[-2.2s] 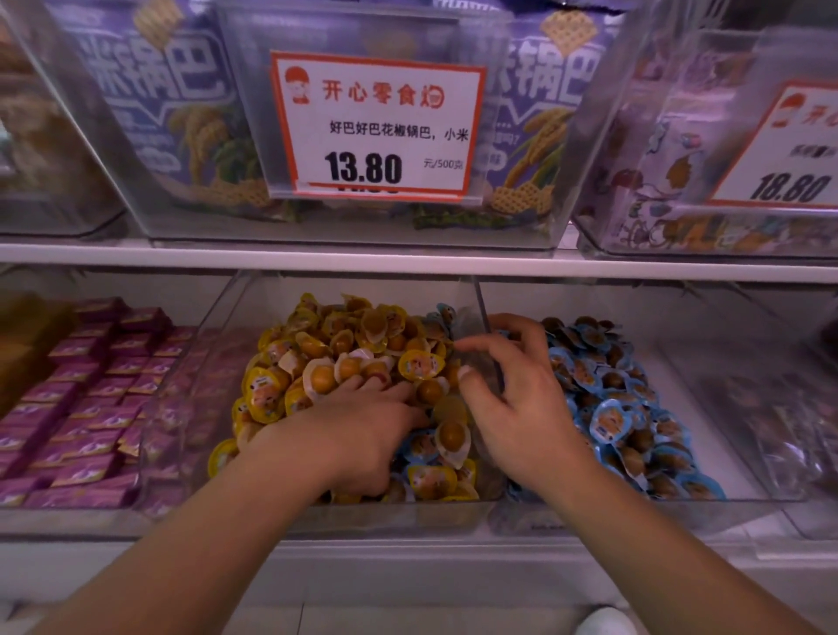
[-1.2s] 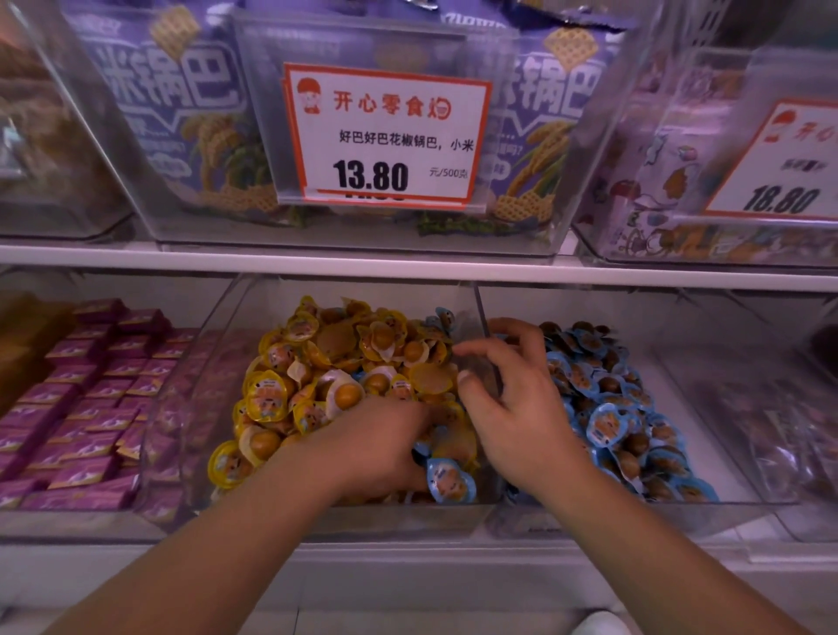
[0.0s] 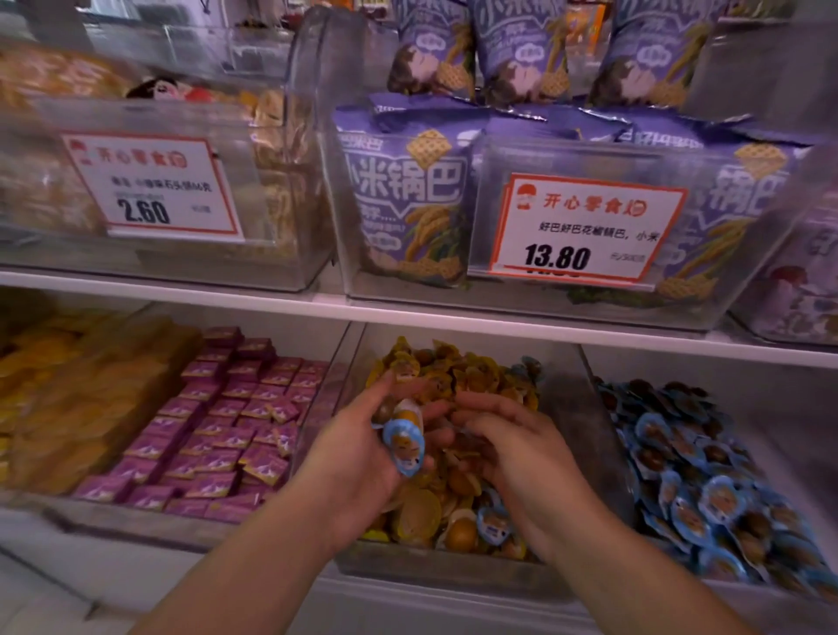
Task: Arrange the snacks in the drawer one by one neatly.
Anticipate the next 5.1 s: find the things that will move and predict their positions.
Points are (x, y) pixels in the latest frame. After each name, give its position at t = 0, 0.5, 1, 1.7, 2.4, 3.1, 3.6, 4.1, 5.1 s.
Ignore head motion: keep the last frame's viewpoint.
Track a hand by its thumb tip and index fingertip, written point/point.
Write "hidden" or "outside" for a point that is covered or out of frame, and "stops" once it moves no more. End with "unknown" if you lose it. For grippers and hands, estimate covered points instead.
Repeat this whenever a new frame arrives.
bunch of blue-wrapped egg snacks: (405, 439) (473, 435) (671, 448) hidden hidden hidden hidden hidden hidden
bunch of blue-wrapped egg snacks: (494, 521) (494, 521) (494, 521) (451, 438) (431, 395) (519, 427) (729, 390) hidden hidden
left hand: (399, 374)/(436, 381) (510, 464)/(491, 360) (517, 468)/(517, 438) (453, 453)/(472, 439) (429, 385)/(434, 373) (524, 439)/(533, 408) (533, 413)/(548, 394) (541, 406)/(536, 394) (541, 415)/(530, 369)
right hand: (463, 418)/(451, 401) (461, 434)/(449, 408) (663, 403)/(648, 400) (478, 518)/(455, 423) (504, 521)/(478, 457) (521, 396)/(501, 398) (679, 371)/(674, 390) (578, 432)/(572, 378) (599, 439)/(568, 384)

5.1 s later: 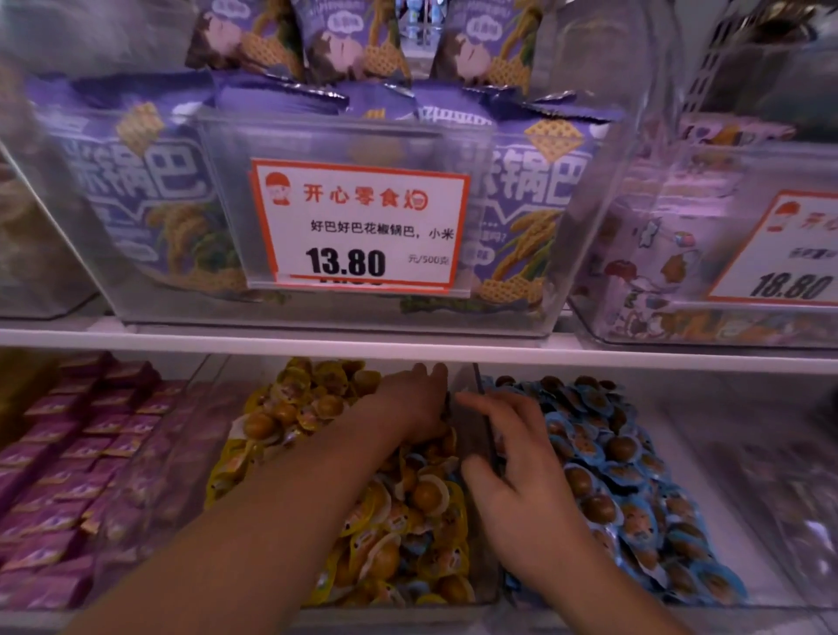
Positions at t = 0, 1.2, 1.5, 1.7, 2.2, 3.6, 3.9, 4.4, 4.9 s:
bunch of blue-wrapped egg snacks: hidden (290, 436) (322, 423) (342, 440) (484, 438) (552, 405) hidden hidden hidden
left hand: (452, 422)/(443, 373) (296, 431)/(294, 407) (316, 418)/(320, 390) (330, 411)/(343, 398) (434, 501)/(425, 413) (451, 548)/(460, 523) (393, 538)/(410, 478) (421, 562)/(434, 504) (402, 555)/(419, 501)
right hand: (474, 456)/(451, 395) (296, 506)/(313, 457) (350, 420)/(334, 405) (369, 402)/(322, 409) (470, 386)/(466, 399) (545, 406)/(528, 390) (482, 442)/(485, 425) stops

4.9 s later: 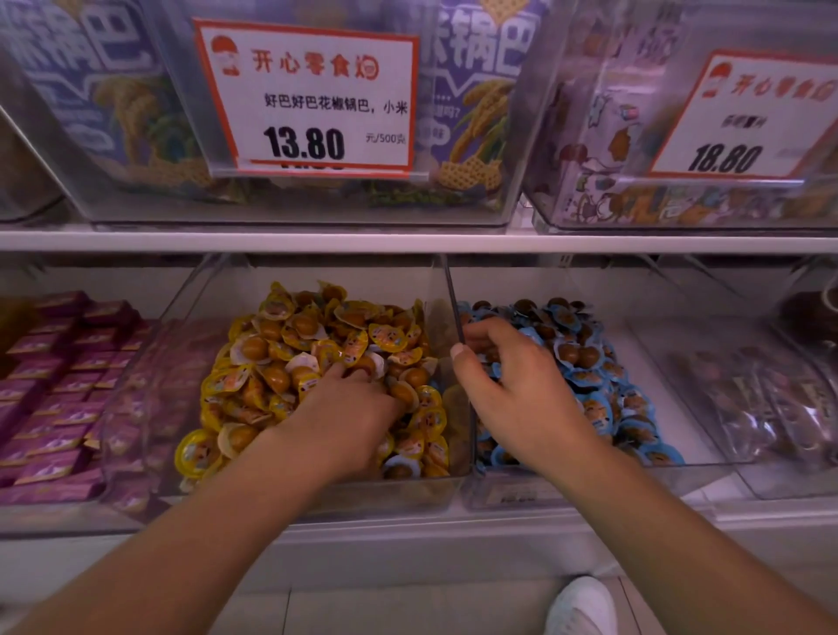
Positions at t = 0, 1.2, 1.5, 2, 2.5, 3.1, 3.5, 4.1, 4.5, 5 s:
blue-wrapped egg snack: (401, 467) (270, 305) (261, 307) (425, 313) hidden hidden hidden hidden hidden hidden
left hand: (387, 455)/(401, 413) (283, 325)/(301, 305) (275, 308)/(296, 308) (356, 340)/(368, 292) (286, 340)/(306, 331) (188, 377)/(203, 326) (180, 380)/(201, 327) (188, 379)/(205, 334) (204, 400)/(252, 381) (289, 464)/(305, 474)
right hand: (456, 343)/(457, 328) (309, 345)/(285, 348) (324, 338)/(320, 335) (395, 296)/(392, 301) (403, 348)/(376, 325) (241, 419)/(229, 330) (339, 352)/(338, 309) (354, 368)/(331, 339) (345, 379)/(343, 356) (339, 396)/(316, 375)

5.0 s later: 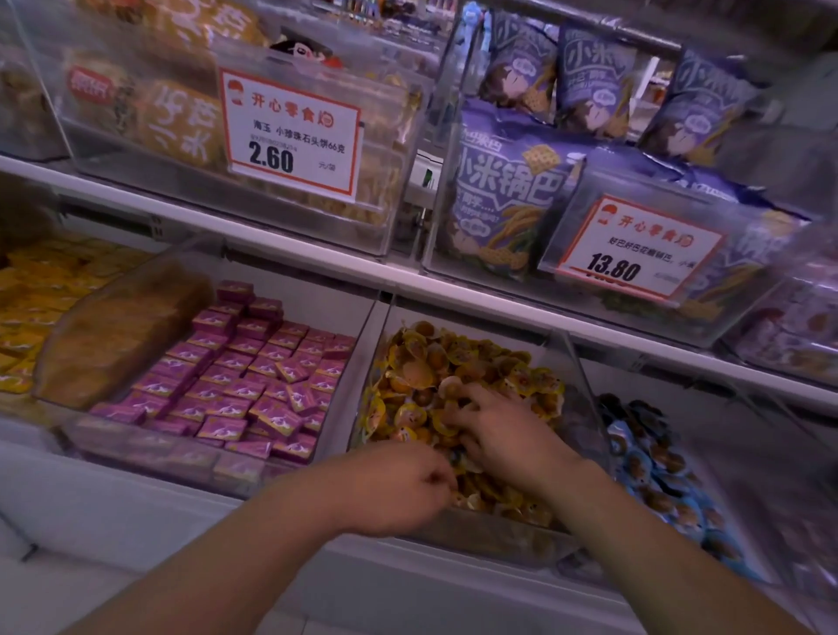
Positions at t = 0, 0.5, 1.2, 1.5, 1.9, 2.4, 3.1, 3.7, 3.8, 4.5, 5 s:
bunch of blue-wrapped egg snacks: hidden hidden (445, 432) (453, 418) (434, 421) (432, 416) (554, 419) hidden hidden hidden hidden
left hand: (445, 485)/(442, 498) (427, 483)/(434, 482) (445, 392)/(459, 405) (457, 404)/(465, 393) (441, 403)/(455, 404) (440, 402)/(450, 397) (540, 417)/(557, 383) (529, 416)/(538, 406) (489, 386)/(496, 374) (371, 415)/(379, 353) (374, 414)/(381, 349)
right hand: (460, 436)/(438, 412) (436, 468)/(423, 433) (467, 438)/(462, 401) (478, 426)/(467, 393) (500, 498)/(499, 508) (481, 515)/(460, 505) (555, 379)/(511, 375) (661, 394)/(645, 382) (681, 395)/(663, 379) (418, 461)/(417, 431) (355, 455)/(341, 437)

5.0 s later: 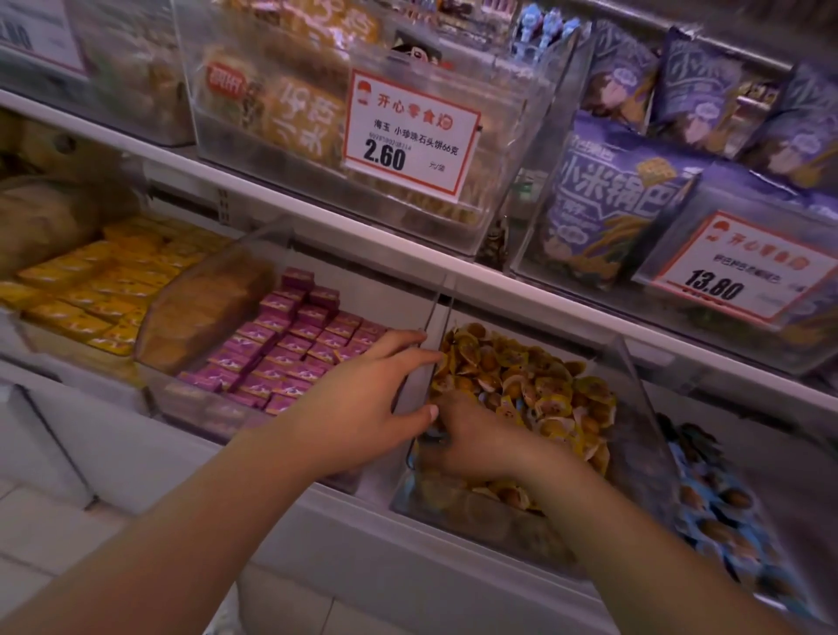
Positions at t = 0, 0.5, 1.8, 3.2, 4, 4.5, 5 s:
blue-wrapped egg snack: (431, 432) (426, 446) (566, 380) (718, 429) hidden hidden hidden
bunch of blue-wrapped egg snacks: hidden hidden hidden hidden hidden (494, 418) (501, 378)
left hand: (439, 408)/(448, 346) (438, 408)/(447, 346) (521, 406)/(531, 375) (607, 442)/(610, 430) (437, 421)/(455, 378) (438, 418)/(457, 379) (447, 399)/(464, 373)
right hand: (411, 446)/(397, 428) (412, 477)/(411, 438) (548, 384)/(533, 377) (719, 413)/(716, 403) (471, 420)/(473, 385) (482, 425)/(493, 392) (485, 390)/(483, 381)

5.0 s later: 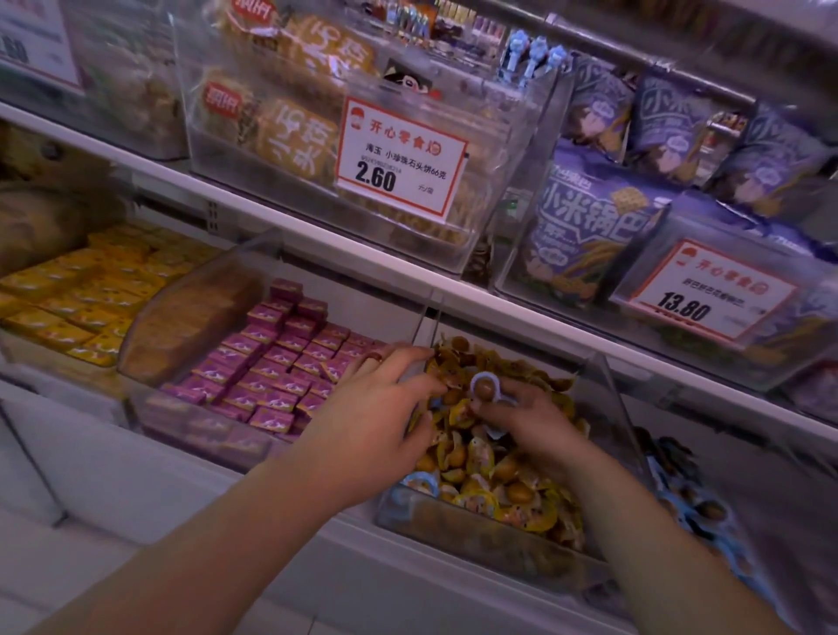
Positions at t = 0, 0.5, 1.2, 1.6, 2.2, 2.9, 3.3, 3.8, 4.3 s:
bunch of blue-wrapped egg snacks: (486, 391) (530, 438) (544, 442) (667, 464) hidden hidden hidden hidden hidden
blue-wrapped egg snack: (420, 486) (420, 486) (420, 486) (420, 486) (420, 486) (419, 489) (412, 478) (427, 479) (444, 482)
left hand: (432, 413)/(449, 387) (505, 394)/(520, 416) (536, 430)/(563, 404) (686, 511)/(681, 421) (534, 411)/(542, 403) (421, 427)/(439, 396) (420, 426)/(441, 394) (420, 424)/(439, 395) (435, 411)/(451, 392)
right hand: (470, 404)/(468, 395) (532, 421)/(510, 403) (563, 410)/(523, 412) (656, 448)/(640, 433) (751, 434)/(733, 424) (434, 470)/(423, 480) (405, 468)/(421, 492) (400, 470)/(382, 473) (446, 487)/(429, 464)

